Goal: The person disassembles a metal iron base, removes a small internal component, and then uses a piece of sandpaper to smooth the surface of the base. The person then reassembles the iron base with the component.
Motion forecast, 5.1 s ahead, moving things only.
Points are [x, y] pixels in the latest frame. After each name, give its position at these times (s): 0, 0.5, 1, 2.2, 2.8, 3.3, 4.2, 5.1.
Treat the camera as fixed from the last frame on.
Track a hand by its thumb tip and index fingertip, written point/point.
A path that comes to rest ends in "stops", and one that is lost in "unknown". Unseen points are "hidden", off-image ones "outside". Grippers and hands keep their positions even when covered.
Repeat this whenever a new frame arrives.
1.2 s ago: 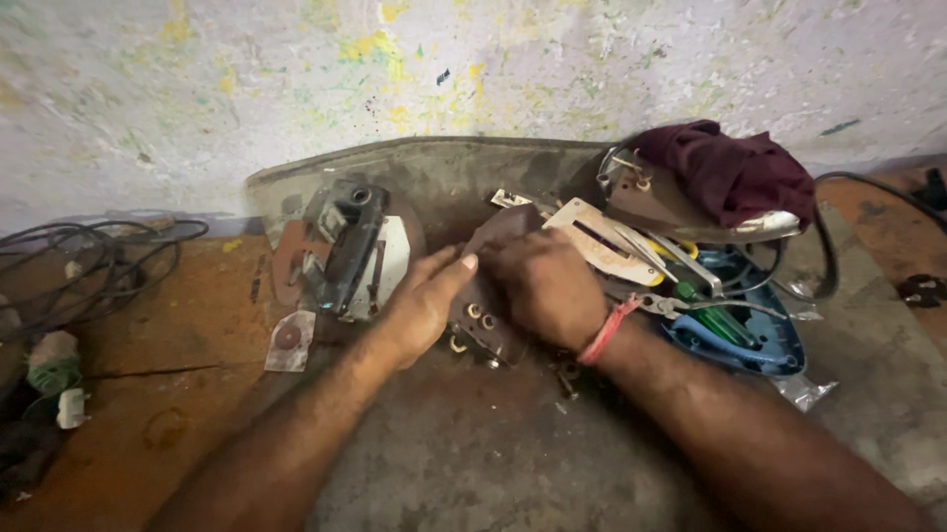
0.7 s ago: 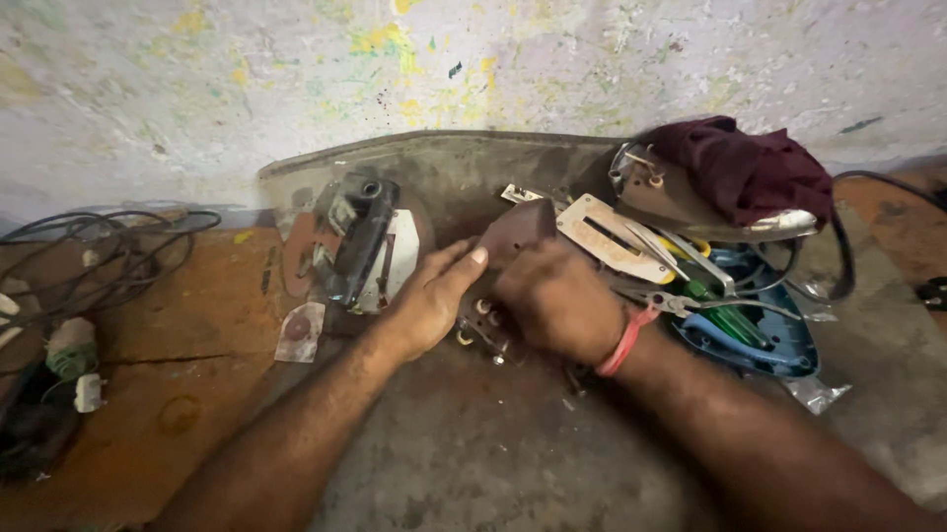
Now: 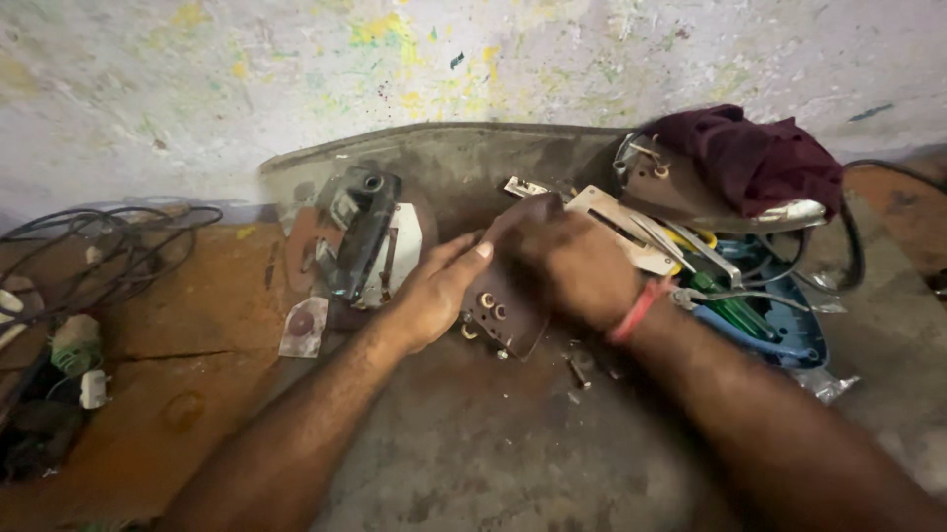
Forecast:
rusty metal iron base plate: [511, 276] [505, 279] [509, 278] [505, 277] [503, 276] [512, 278] [496, 261] [491, 265]
dark piece of sandpaper: [518, 251] [508, 270] [516, 254] [507, 267] [513, 247] [507, 287] [521, 247] [517, 248]
left hand: [483, 251]/[504, 243] [482, 248]/[499, 239] [479, 250]/[489, 242] [482, 245]/[507, 241] [480, 249]/[492, 239] [487, 249]/[507, 247] [469, 241]/[466, 216] [465, 253]/[464, 201]
right hand: [520, 283]/[503, 261] [522, 282]/[502, 255] [522, 289]/[502, 264] [526, 285]/[501, 251] [526, 273]/[505, 247] [522, 285]/[493, 266] [544, 255]/[523, 232] [541, 271]/[519, 249]

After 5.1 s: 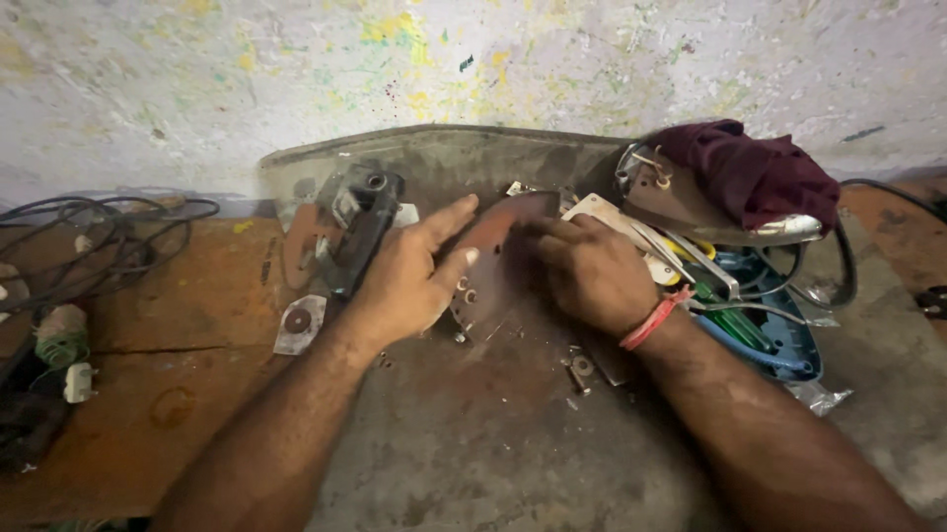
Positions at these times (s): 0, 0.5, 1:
rusty metal iron base plate: [500, 262] [495, 243] [501, 243]
dark piece of sandpaper: [524, 245] [520, 238] [505, 278]
left hand: [474, 248]/[475, 196] [472, 234]/[478, 196] [491, 219]/[495, 182]
right hand: [548, 270]/[526, 247] [547, 267]/[522, 239] [527, 299]/[529, 288]

